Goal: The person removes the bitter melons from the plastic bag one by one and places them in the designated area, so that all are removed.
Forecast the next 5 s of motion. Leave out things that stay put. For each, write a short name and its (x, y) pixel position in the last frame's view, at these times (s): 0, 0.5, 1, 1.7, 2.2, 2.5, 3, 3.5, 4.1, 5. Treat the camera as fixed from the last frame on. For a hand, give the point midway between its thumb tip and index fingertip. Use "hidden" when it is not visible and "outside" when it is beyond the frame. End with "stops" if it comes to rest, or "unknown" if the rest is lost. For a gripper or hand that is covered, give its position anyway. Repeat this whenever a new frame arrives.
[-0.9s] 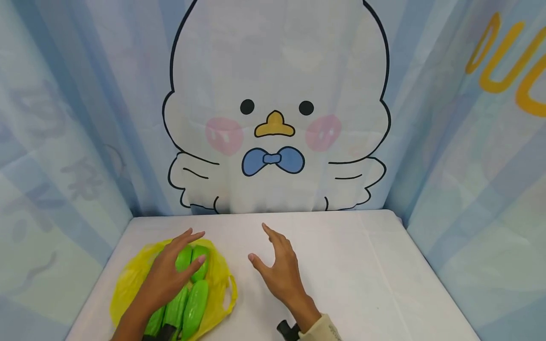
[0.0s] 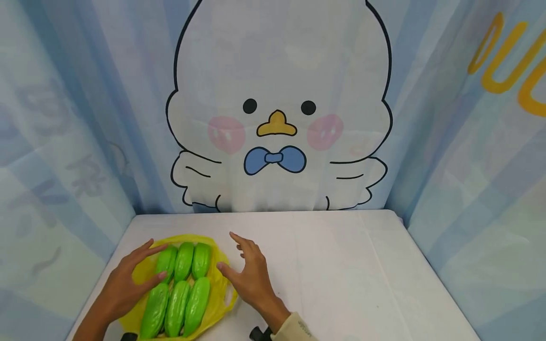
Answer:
left hand: (172, 258) (157, 264) (148, 267) (143, 267) (146, 268) stops
right hand: (227, 245) (213, 250) (203, 251) (195, 256) (199, 255) (198, 253) (199, 256) (200, 255) (200, 253) (199, 258)

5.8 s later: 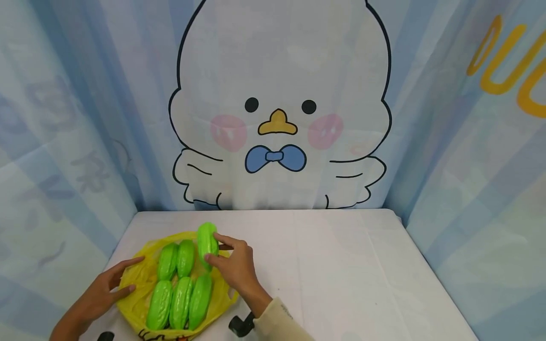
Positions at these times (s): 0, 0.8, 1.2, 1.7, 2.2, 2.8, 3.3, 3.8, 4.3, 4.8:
green bitter melon: (207, 245) (237, 241) (244, 246) (248, 252) (248, 253) (243, 251) stops
right hand: (211, 242) (242, 238) (248, 243) (251, 250) (252, 250) (252, 243) (234, 235) (210, 241) (194, 248) (187, 251)

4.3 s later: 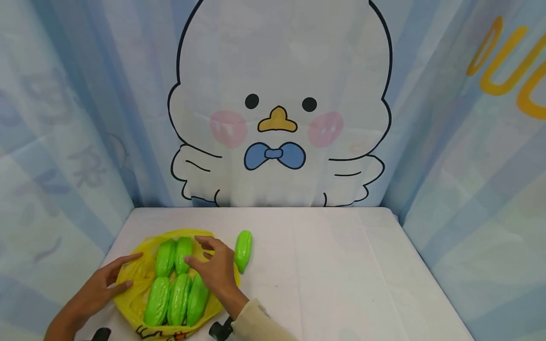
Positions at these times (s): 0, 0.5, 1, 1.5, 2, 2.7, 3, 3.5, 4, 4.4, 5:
green bitter melon: (183, 255) (183, 255) (183, 255) (184, 252) (184, 252) (182, 254) (180, 255) (176, 256) (179, 252) (194, 245) (223, 241)
right hand: (193, 245) (185, 248) (183, 249) (181, 249) (183, 250) (181, 248) (179, 250) (175, 253) (179, 248) (195, 242) (225, 238)

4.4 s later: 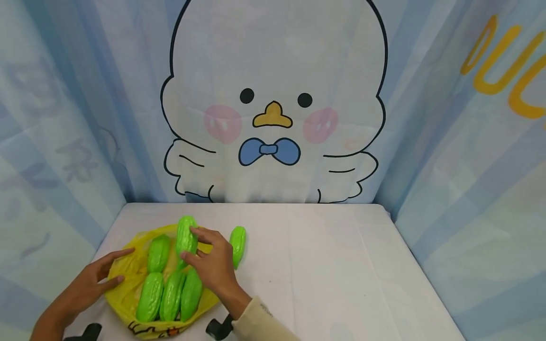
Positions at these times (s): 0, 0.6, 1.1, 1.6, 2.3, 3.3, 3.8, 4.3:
green bitter melon: (187, 241) (217, 236) (239, 236) (254, 237) (260, 244) (254, 243) stops
right hand: (188, 238) (219, 234) (242, 234) (255, 236) (261, 241) (262, 240) (255, 231) (232, 229)

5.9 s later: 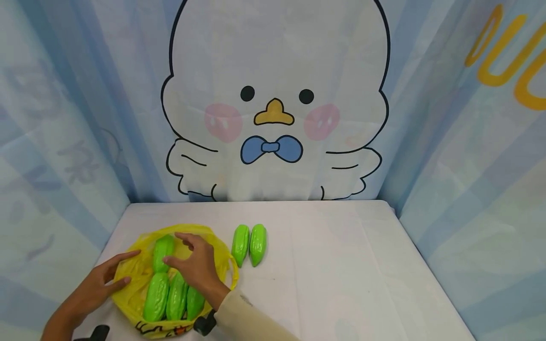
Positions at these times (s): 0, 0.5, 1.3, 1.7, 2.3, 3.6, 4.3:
right hand: (171, 244) (166, 246) (161, 248) (161, 250) (160, 251) (165, 243) (168, 242)

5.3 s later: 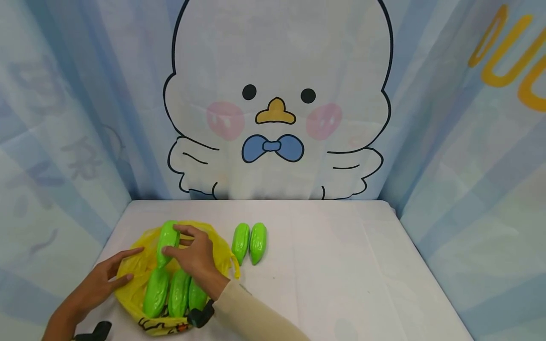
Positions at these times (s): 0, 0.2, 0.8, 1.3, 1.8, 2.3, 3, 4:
green bitter melon: (168, 243) (170, 241) (184, 237) (192, 233) (208, 231) (229, 232) (260, 230) (280, 239)
right hand: (170, 237) (173, 235) (188, 231) (196, 228) (212, 225) (234, 227) (264, 225) (284, 233)

